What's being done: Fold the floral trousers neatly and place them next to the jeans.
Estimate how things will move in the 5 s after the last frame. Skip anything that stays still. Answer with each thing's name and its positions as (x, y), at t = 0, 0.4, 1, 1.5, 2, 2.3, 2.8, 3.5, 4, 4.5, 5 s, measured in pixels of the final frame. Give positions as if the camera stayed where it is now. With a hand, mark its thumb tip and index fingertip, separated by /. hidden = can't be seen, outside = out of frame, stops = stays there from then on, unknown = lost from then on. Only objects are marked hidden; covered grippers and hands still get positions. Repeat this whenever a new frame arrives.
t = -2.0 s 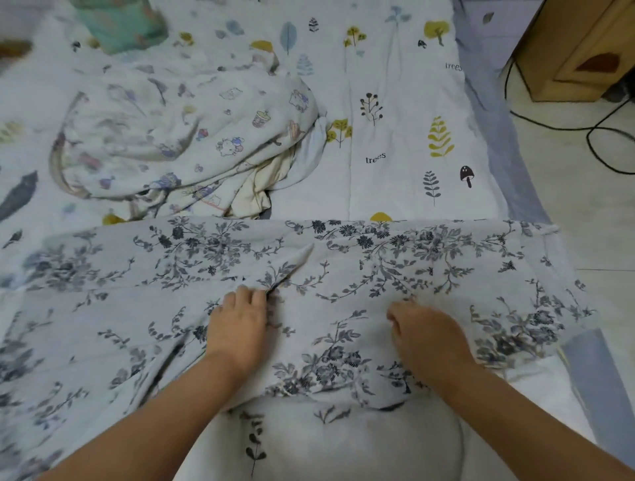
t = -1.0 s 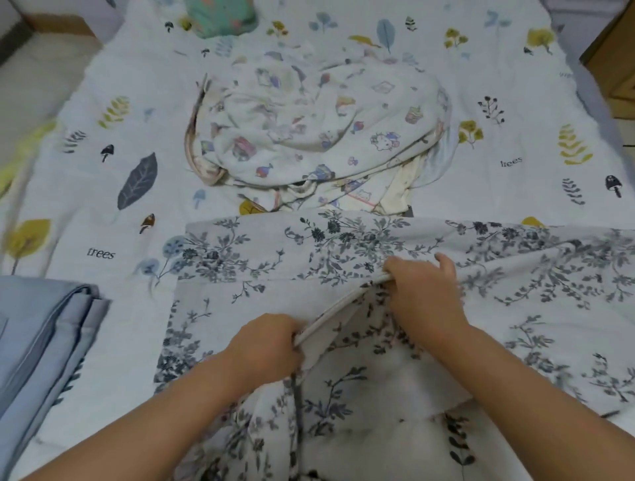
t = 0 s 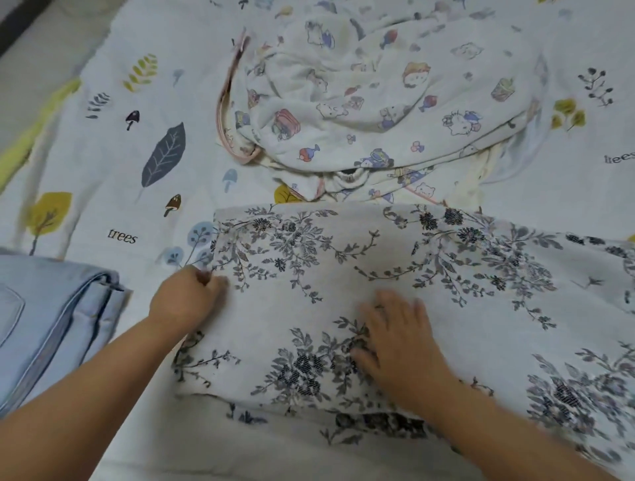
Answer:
grey floral trousers: (437, 317) (449, 334) (486, 350) (482, 346) (450, 347) (430, 331) (416, 322) (422, 331) (428, 349) (582, 386) (564, 368)
left hand: (224, 271)/(205, 284) (216, 318)/(226, 322) (185, 342)/(183, 352) (207, 349)/(196, 365) (209, 293)/(192, 294) (242, 231)/(224, 239) (221, 219)/(195, 219) (172, 291)/(147, 304) (173, 326)/(167, 312) (513, 366)/(517, 313) (416, 402)/(459, 419)
right hand: (353, 339)/(368, 312) (371, 378)/(373, 375) (487, 429)/(467, 353) (492, 480)/(468, 419) (470, 325)/(466, 294) (476, 222)/(484, 230) (429, 231)/(453, 190) (407, 374)/(420, 342) (370, 418)/(371, 388) (582, 364)/(498, 351) (496, 335)/(496, 302)

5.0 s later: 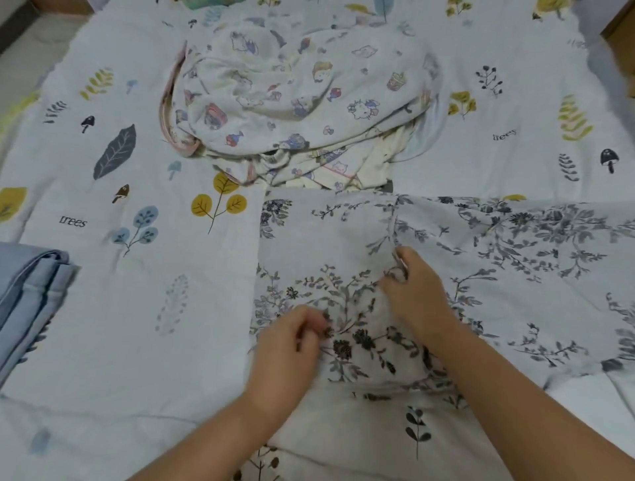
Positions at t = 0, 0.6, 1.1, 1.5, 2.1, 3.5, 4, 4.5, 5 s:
grey floral trousers: (422, 288) (433, 291) (443, 292) (437, 295) (441, 292) (434, 283) (484, 288) (408, 290) (380, 293)
left hand: (308, 327)/(332, 329) (319, 327)/(291, 314) (301, 324)/(301, 345) (299, 323)/(304, 344) (317, 338)/(287, 317) unknown
right hand: (381, 273)/(383, 249) (457, 274)/(471, 263) (306, 441)/(307, 377) (326, 390)/(303, 379) (464, 323)/(477, 298) outside outside (378, 321)/(374, 312) (470, 298)/(498, 271)

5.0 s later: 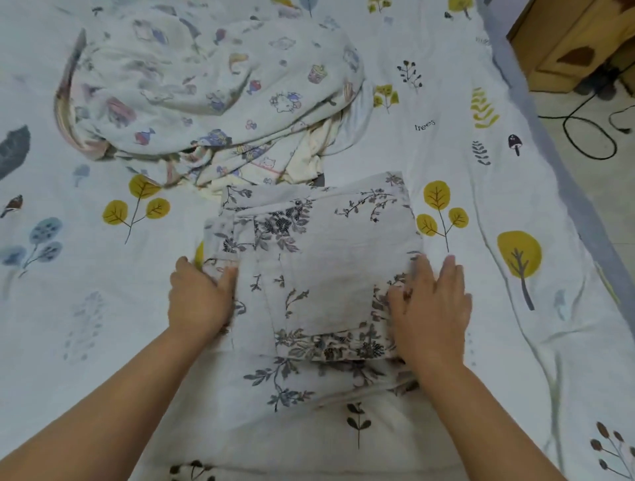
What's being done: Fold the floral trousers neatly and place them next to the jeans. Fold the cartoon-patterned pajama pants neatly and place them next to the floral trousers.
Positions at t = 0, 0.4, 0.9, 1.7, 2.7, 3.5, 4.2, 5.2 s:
grey floral trousers: (313, 288) (315, 295) (326, 295) (153, 326) outside outside outside outside
left hand: (233, 267)/(191, 261) (248, 285)/(223, 297) (248, 279)/(220, 268) outside outside outside unknown
right hand: (395, 282)/(420, 254) (387, 297)/(411, 268) (398, 276)/(407, 271) outside outside outside unknown

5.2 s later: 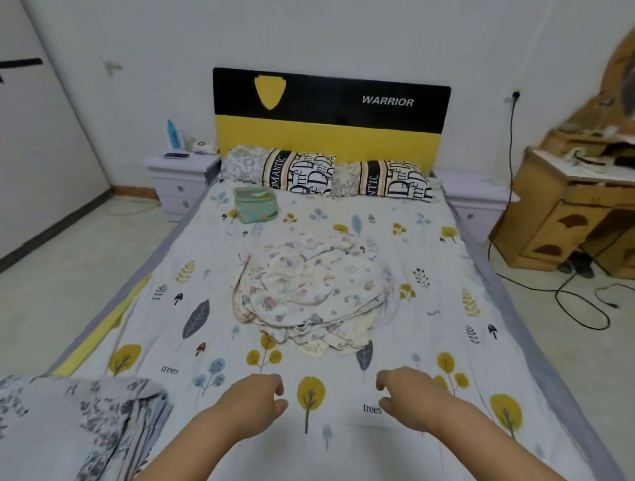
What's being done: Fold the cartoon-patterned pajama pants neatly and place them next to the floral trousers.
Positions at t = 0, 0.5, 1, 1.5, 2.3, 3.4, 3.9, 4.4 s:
cartoon-patterned pajama pants: (317, 286) (317, 286) (317, 286) (321, 300) (306, 267) (318, 295) (390, 306) (362, 359)
left hand: (288, 395)/(282, 386) (281, 334)/(281, 330) (280, 309)/(281, 287) (299, 324)/(289, 330) (338, 118)/(336, 141) (176, 77)/(198, 99) (239, 122)/(248, 134) (413, 102)/(427, 108)
right hand: (378, 391)/(377, 379) (355, 336)/(354, 332) (305, 307)/(304, 282) (327, 323)/(325, 327) (334, 197)/(379, 146) (493, 227)/(455, 222) (631, 90)/(614, 89) (330, 200)/(342, 188)

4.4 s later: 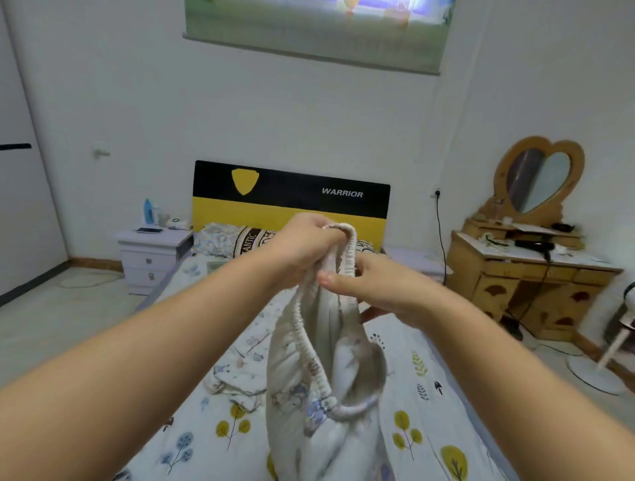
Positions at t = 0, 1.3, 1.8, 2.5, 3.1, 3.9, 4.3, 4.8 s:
cartoon-patterned pajama pants: (325, 377) (344, 411) (373, 399) (341, 350) (414, 402) outside outside outside
left hand: (343, 239)/(348, 243) (282, 244)/(288, 252) (357, 392)/(363, 371) (294, 218)/(299, 230) (397, 285)/(392, 295) (447, 436)/(434, 426) (443, 399)/(437, 403) (447, 474)/(442, 453)
right hand: (309, 283)/(314, 277) (447, 312)/(429, 301) (439, 266)/(420, 260) (476, 382)/(447, 352) (518, 399)/(514, 387) outside outside outside

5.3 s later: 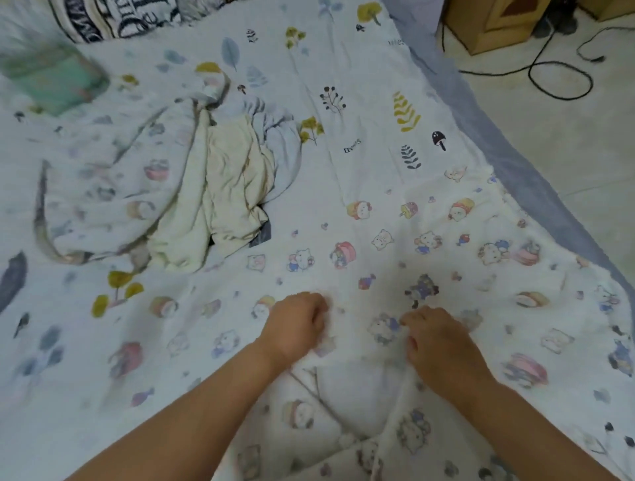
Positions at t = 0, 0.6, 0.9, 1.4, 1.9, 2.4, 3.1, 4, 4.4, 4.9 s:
cartoon-patterned pajama pants: (377, 332) (297, 328) (269, 327) (240, 333) (244, 302) (280, 308) (305, 360) (285, 352) (300, 336) (282, 379)
left hand: (319, 304)/(324, 304) (89, 343)/(70, 329) (142, 335)/(136, 299) (76, 312)/(53, 318) (86, 333)/(75, 322) (187, 401)/(201, 361) (163, 455)/(167, 454) (92, 433)/(112, 435) (149, 400)/(134, 421) outside
right hand: (417, 359)/(407, 339) (321, 407)/(305, 373) (265, 361)/(276, 366) (220, 271)/(229, 256) (200, 300)/(207, 266) (243, 380)/(278, 339) outside/(306, 438) (327, 332)/(338, 345) (281, 458)/(289, 405) outside

